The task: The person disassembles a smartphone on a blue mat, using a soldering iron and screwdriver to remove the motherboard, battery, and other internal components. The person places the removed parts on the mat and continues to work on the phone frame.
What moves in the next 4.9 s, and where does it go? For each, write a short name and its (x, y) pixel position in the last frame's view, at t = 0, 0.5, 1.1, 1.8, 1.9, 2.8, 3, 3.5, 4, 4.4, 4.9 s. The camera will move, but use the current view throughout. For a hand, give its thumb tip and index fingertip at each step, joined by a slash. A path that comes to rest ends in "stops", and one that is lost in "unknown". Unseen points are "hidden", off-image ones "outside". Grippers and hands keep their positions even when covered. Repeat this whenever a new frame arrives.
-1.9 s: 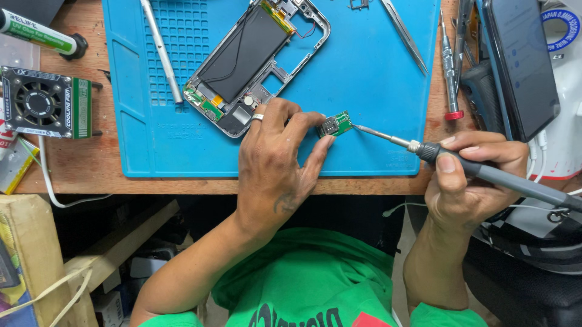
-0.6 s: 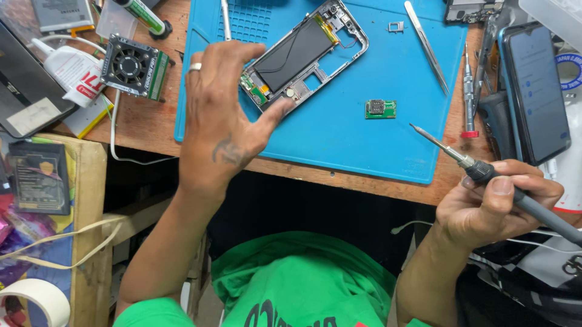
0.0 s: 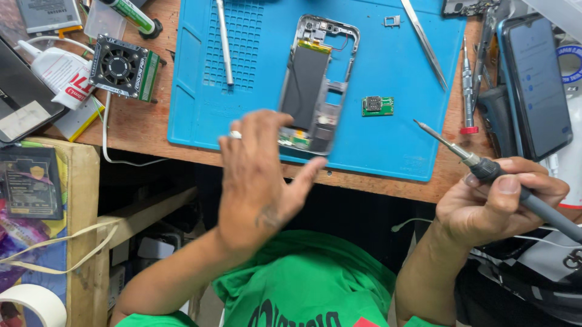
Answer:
smartphone frame: (317, 87) (344, 92) stops
flat black battery panel with yellow tape: (305, 88) (335, 99) (337, 97) (334, 85) stops
left hand: (320, 163)/(286, 118) (331, 171)/(334, 124) (343, 170)/(342, 126) (360, 161)/(374, 140) (357, 162)/(377, 143) (354, 132)/(363, 114) (353, 131)/(362, 111) (354, 129)/(361, 119) (349, 145)/(354, 133) (358, 145)/(351, 143) (352, 149)/(348, 142)
right hand: (511, 177)/(523, 178) (521, 179)/(531, 179) (522, 181)/(537, 178) (520, 182)/(531, 181) (522, 183)/(529, 181) (521, 181)/(534, 179) (521, 180)/(534, 179) (521, 181)/(534, 179) (520, 182)/(535, 180) (519, 180)/(532, 179) (518, 180)/(529, 179)

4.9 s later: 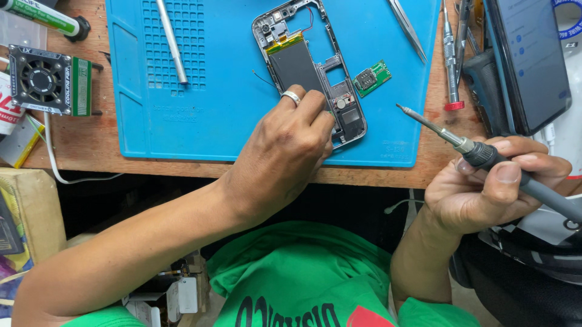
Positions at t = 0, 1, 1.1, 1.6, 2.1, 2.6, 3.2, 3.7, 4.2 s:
grey soldering iron: (496, 163) (493, 162) (493, 162) (492, 162) (495, 163) (497, 164) (509, 166) stops
tiny yellow-green circuit board: (332, 116) (332, 114) (332, 113) (331, 108) (329, 104) (328, 99) (361, 118) (378, 120) (392, 111)
left hand: (325, 141)/(319, 134) (327, 126)/(324, 116) (325, 124)/(326, 101) (333, 122)/(324, 123) (332, 117)/(323, 118) (323, 103)/(326, 95) (357, 131)/(357, 109) (365, 134)/(368, 126) (391, 117)/(398, 107)
right hand: (507, 160)/(520, 158) (505, 159)/(518, 156) (505, 159)/(519, 157) (505, 159)/(519, 154) (507, 161)/(520, 156) (508, 161)/(521, 158) (530, 173)/(526, 167) (533, 177)/(530, 167) (533, 177)/(536, 168)

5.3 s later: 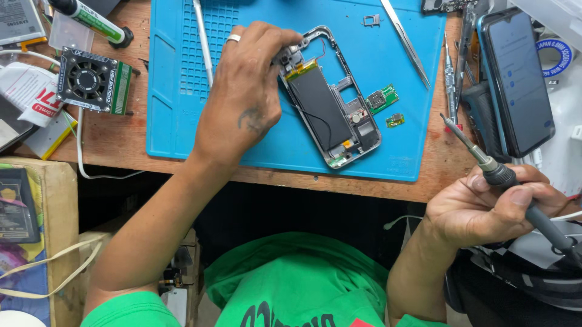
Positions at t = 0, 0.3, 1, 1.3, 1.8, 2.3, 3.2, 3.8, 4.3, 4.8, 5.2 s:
grey soldering iron: (501, 179) (502, 177) (501, 176) (504, 171) (496, 166) (493, 171) (470, 158) (468, 165) (472, 163) (475, 168) (489, 162)
smartphone frame: (326, 98) (328, 106) (323, 111) (314, 110) (282, 68) (274, 55) stops
flat black battery panel with yellow tape: (319, 107) (322, 115) (318, 122) (311, 122) (284, 79) (278, 66) stops
left hand: (273, 68)/(296, 41) (275, 97)/(285, 63) (273, 106)/(276, 89) (247, 113)/(255, 94) (234, 107)/(216, 91) (232, 107)/(207, 84) (208, 106)/(200, 103) (200, 100)/(195, 99) (208, 99)/(203, 98) (197, 86)/(191, 89) (215, 89)/(206, 89)
right hand: (527, 189)/(525, 184) (529, 186)/(518, 185) (526, 184)/(520, 184) (534, 182)/(509, 185) (520, 188)/(496, 195) (513, 179)/(517, 179) (484, 164)/(475, 171) (479, 164)/(487, 163) (468, 170)/(491, 154) (491, 196)/(485, 163) (496, 192)/(501, 161)

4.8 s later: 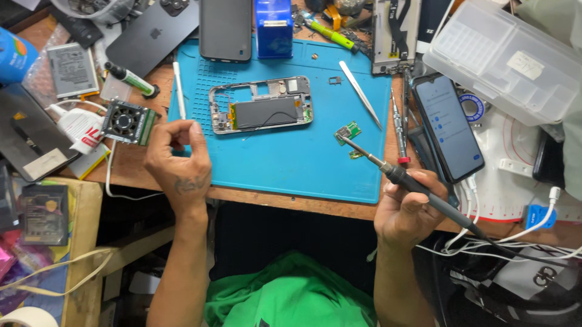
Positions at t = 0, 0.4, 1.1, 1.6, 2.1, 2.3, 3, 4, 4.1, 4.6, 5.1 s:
grey soldering iron: (406, 182) (419, 178) (416, 175) (419, 167) (420, 168) stops
flat black battery panel with yellow tape: (264, 113) (264, 113) (264, 113) (264, 113) (264, 113) (264, 113) (258, 112) (254, 113) (255, 114) (261, 126) (253, 132)
left hand: (197, 124)/(192, 126) (209, 126)/(203, 126) (230, 146)/(223, 139) (223, 139)/(210, 125) (234, 121)/(213, 97) (238, 125)/(213, 97) (252, 132)/(228, 98) (253, 137)/(224, 101) (253, 134)/(225, 104) (249, 153)/(237, 131) (247, 153)/(230, 117)
right hand: (418, 202)/(415, 178) (425, 200)/(430, 178) (424, 190)/(425, 180) (426, 185)/(427, 176) (430, 184)/(429, 176) (428, 182)/(428, 173) (430, 184)/(428, 174) (430, 182)/(426, 175) (429, 182)/(427, 174) (432, 187)/(427, 181) (430, 185)/(428, 175)

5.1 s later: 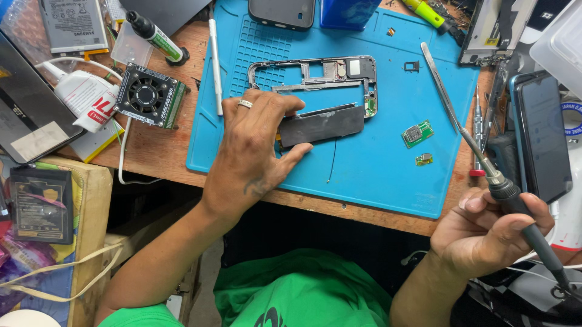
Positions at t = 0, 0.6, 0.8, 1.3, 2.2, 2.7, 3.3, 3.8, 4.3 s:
flat black battery panel with yellow tape: (320, 128) (325, 170) (346, 202) (340, 183) stops
left hand: (310, 153)/(301, 109) (294, 189)/(301, 188) (313, 209)/(328, 211) (312, 189)/(310, 171) (271, 126)/(262, 108) (271, 132)/(265, 115) (278, 130)/(272, 125) (267, 121)/(272, 120) (259, 122)/(266, 74)
right hand: (527, 220)/(516, 203) (522, 217)/(510, 204) (524, 215)/(511, 203) (527, 217)/(515, 200) (522, 216)/(512, 204) (524, 212)/(513, 199) stops

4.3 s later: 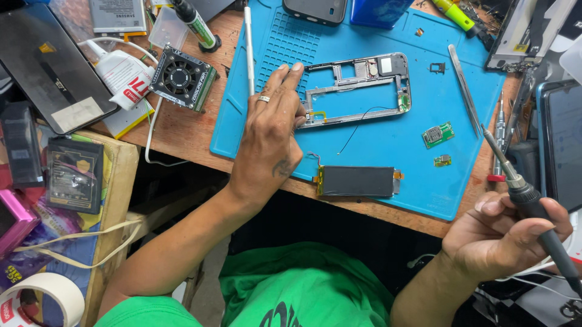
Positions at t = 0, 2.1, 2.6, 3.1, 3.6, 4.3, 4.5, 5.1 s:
smartphone frame: (346, 91) (366, 94) (358, 94) (349, 130) stops
left hand: (285, 115)/(297, 69) (344, 28)/(340, 3) (357, 133)/(352, 79) (339, 165)/(350, 121) (382, 127)/(386, 107) (393, 127)/(397, 109) (391, 126)/(389, 115) (386, 123)/(382, 120)
right hand: (542, 223)/(530, 210) (544, 223)/(530, 209) (527, 223)/(530, 209) (525, 220)/(529, 209) (526, 222)/(530, 208) (529, 228)/(531, 214) (528, 227)/(531, 211) (523, 229)/(526, 213)

